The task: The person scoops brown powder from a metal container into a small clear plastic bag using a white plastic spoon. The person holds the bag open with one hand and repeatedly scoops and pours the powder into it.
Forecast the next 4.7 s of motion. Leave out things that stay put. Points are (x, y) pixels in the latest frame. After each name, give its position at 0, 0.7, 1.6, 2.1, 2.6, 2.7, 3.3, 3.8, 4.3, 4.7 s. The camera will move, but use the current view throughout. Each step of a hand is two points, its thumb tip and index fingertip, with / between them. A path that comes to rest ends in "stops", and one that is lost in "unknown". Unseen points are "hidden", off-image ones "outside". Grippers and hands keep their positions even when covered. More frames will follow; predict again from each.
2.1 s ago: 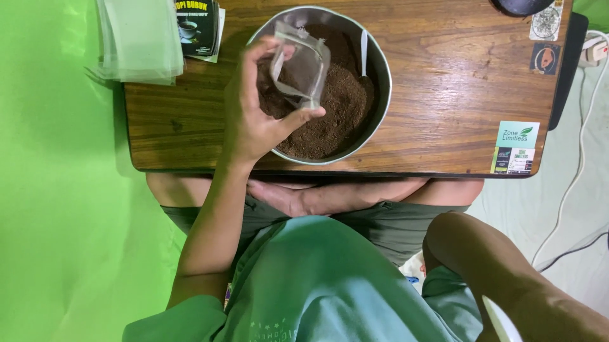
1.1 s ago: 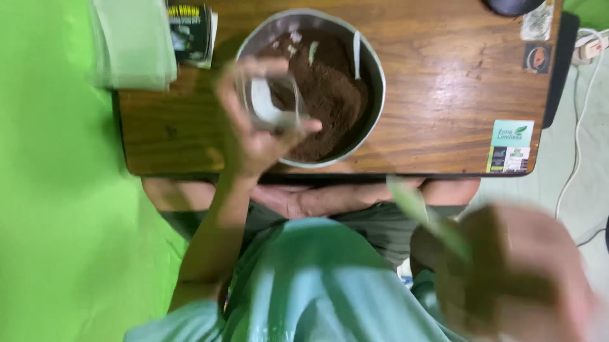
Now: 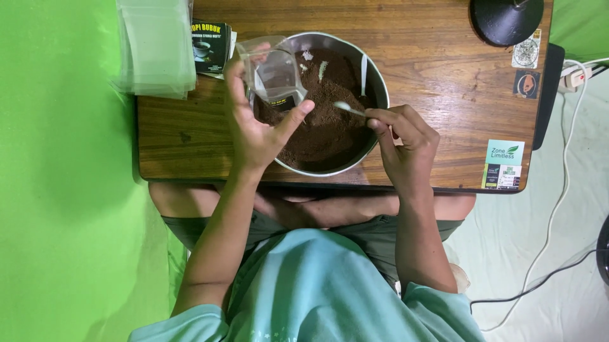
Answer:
clear plastic pouch with label: (274, 76) (293, 77) (301, 90) (298, 77) (310, 67) (311, 65) (304, 77) (314, 91) (315, 92) (308, 92)
white plastic spoon: (352, 109) (341, 128) (350, 77) (378, 76) (357, 119) (356, 118) (356, 119) (348, 114) (362, 115) (365, 95)
left hand: (312, 103)/(260, 54) (323, 107)/(266, 52) (327, 122)/(281, 58) (326, 114)/(275, 51) (313, 106)/(305, 30) (310, 101)/(310, 28) (327, 102)/(323, 40) (317, 96)/(319, 53) (318, 98)/(319, 59) (323, 103)/(317, 61)
right hand: (369, 120)/(369, 111) (359, 122)/(353, 117) (380, 84)/(379, 85) (403, 88)/(412, 82) (376, 120)/(377, 114) (376, 122)/(376, 113) (375, 122)/(375, 113) (367, 113)/(364, 111) (388, 113)/(385, 111) (396, 94)/(394, 93)

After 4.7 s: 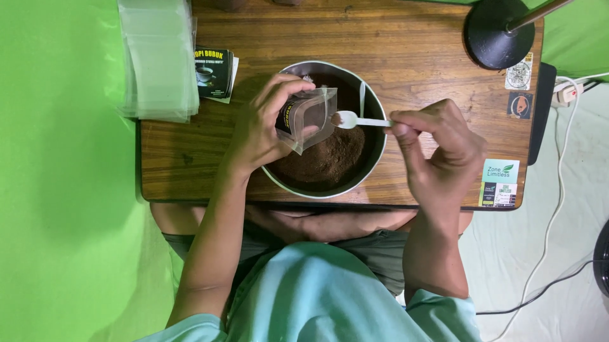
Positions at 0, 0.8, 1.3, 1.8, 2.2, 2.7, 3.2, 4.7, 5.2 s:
clear plastic pouch with label: (307, 116) (303, 109) (305, 109) (305, 109) (304, 106) (304, 106) (303, 108) (311, 129) (304, 125)
white plastic spoon: (363, 121) (346, 141) (353, 134) (331, 107) (358, 136) (342, 143) (372, 120) (350, 140) (346, 141)
right hand: (393, 120)/(391, 119) (367, 139)/(364, 141) (374, 132)/(371, 126) (371, 109)/(364, 106) (385, 135)/(378, 131) (361, 136)/(355, 132) (397, 116)/(397, 113) (370, 134)/(368, 136) (364, 139)/(362, 139)

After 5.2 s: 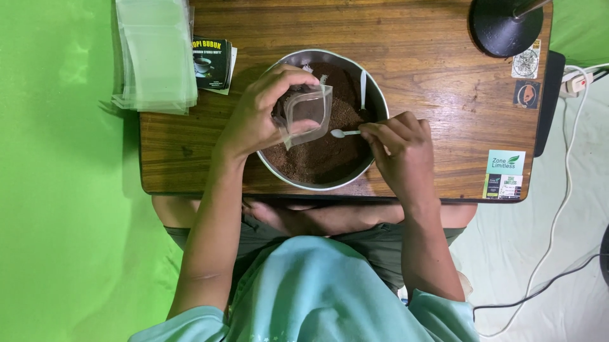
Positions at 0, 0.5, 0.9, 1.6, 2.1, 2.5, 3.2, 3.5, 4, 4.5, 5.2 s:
clear plastic pouch with label: (304, 115) (309, 112) (311, 111) (309, 103) (310, 101) (310, 102) (310, 101) (310, 101) (310, 103) (309, 104) (314, 131)
white plastic spoon: (347, 132) (359, 128) (338, 108) (351, 128) (370, 120) (335, 99) (349, 129) (340, 139) (371, 109) (381, 106) (335, 142)
left hand: (323, 123)/(318, 82) (325, 127)/(318, 84) (325, 125)/(319, 83) (325, 119)/(315, 75) (324, 117)/(314, 76) (324, 121)/(317, 75) (324, 117)/(314, 75) (324, 117)/(314, 74) (325, 122)/(314, 76) (324, 121)/(313, 77) (320, 127)/(323, 96)
right hand: (365, 130)/(364, 130) (385, 121)/(387, 121) (376, 120)/(373, 115) (373, 126)/(367, 120) (398, 114)/(398, 111) (373, 106)/(369, 102) (373, 125)/(364, 122) (356, 132)/(352, 128) (402, 102)/(405, 98) (414, 105)/(416, 106) (364, 146)/(364, 144)

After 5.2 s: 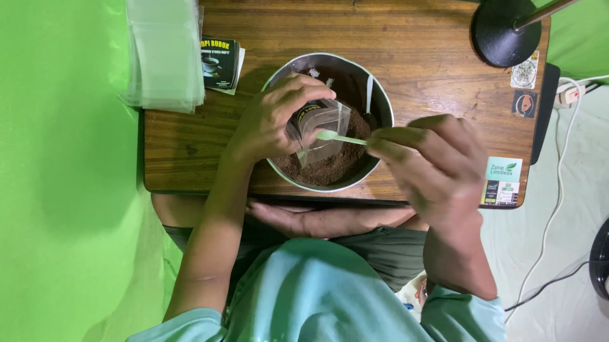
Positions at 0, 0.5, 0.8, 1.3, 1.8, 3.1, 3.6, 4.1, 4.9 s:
clear plastic pouch with label: (320, 128) (314, 118) (319, 120) (258, 73) (275, 72) (313, 85) (314, 88) (312, 89) (342, 102)
white plastic spoon: (343, 138) (314, 118) (318, 130) (361, 99) (359, 107) (348, 136) (369, 95) (377, 97) (332, 143)
left hand: (325, 125)/(330, 93) (318, 121)/(327, 87) (324, 118)/(328, 86) (279, 89)/(277, 37) (305, 86)/(284, 31) (337, 111)/(320, 55) (332, 107)/(317, 57) (332, 110)/(315, 59) (352, 117)/(340, 64)
right hand: (371, 143)/(372, 140) (347, 122)/(331, 123) (342, 125)/(331, 127) (401, 97)/(397, 86) (385, 106)/(387, 103) (376, 138)/(369, 129) (411, 97)/(400, 95) (418, 99)/(405, 99) (365, 148)/(358, 149)

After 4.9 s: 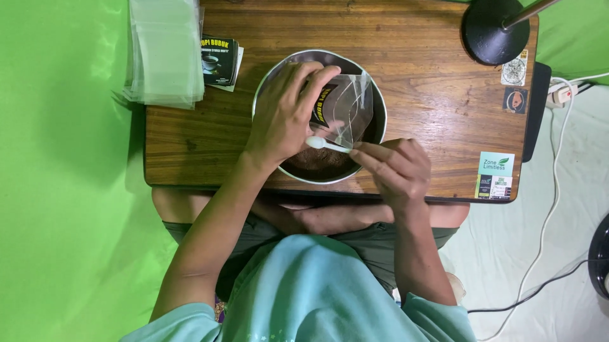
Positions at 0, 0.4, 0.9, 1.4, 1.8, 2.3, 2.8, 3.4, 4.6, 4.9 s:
clear plastic pouch with label: (339, 106) (337, 107) (303, 83) (304, 86) stops
white plastic spoon: (329, 145) (334, 153) (350, 126) (342, 131) (366, 91) (390, 91) (348, 127) (354, 126) (337, 143) (345, 134)
left hand: (348, 121)/(336, 70) (341, 114)/(332, 68) (327, 108)/(303, 58) (327, 109)/(303, 58) stops
right hand: (361, 150)/(354, 152) (365, 156)/(358, 156) (372, 124)/(365, 117) (366, 129)/(361, 119) (397, 94)/(401, 83) (419, 98)/(415, 96) (363, 119)/(361, 114) (377, 120)/(376, 116) (359, 135)/(352, 132) (367, 128)/(359, 124)

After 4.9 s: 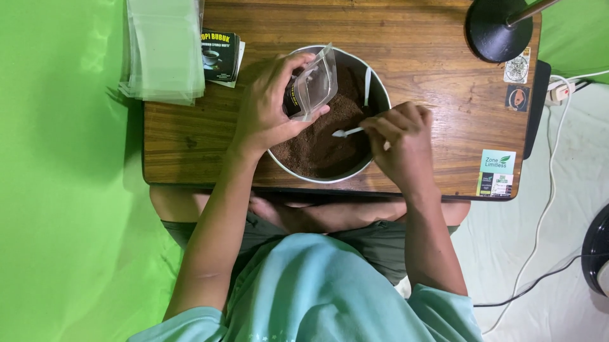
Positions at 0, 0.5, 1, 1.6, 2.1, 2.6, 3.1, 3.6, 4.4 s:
white plastic spoon: (348, 131) (360, 123) (335, 86) (344, 138) (341, 135) (359, 123) (341, 77) (348, 138) (345, 127)
right hand: (370, 124)/(363, 121) (384, 117)/(386, 113) (368, 84)/(363, 85) (364, 133)/(361, 129) (358, 129)/(355, 125) (382, 120)/(384, 115) (374, 81)/(367, 82) (371, 134)/(363, 124) (367, 118)/(359, 115)

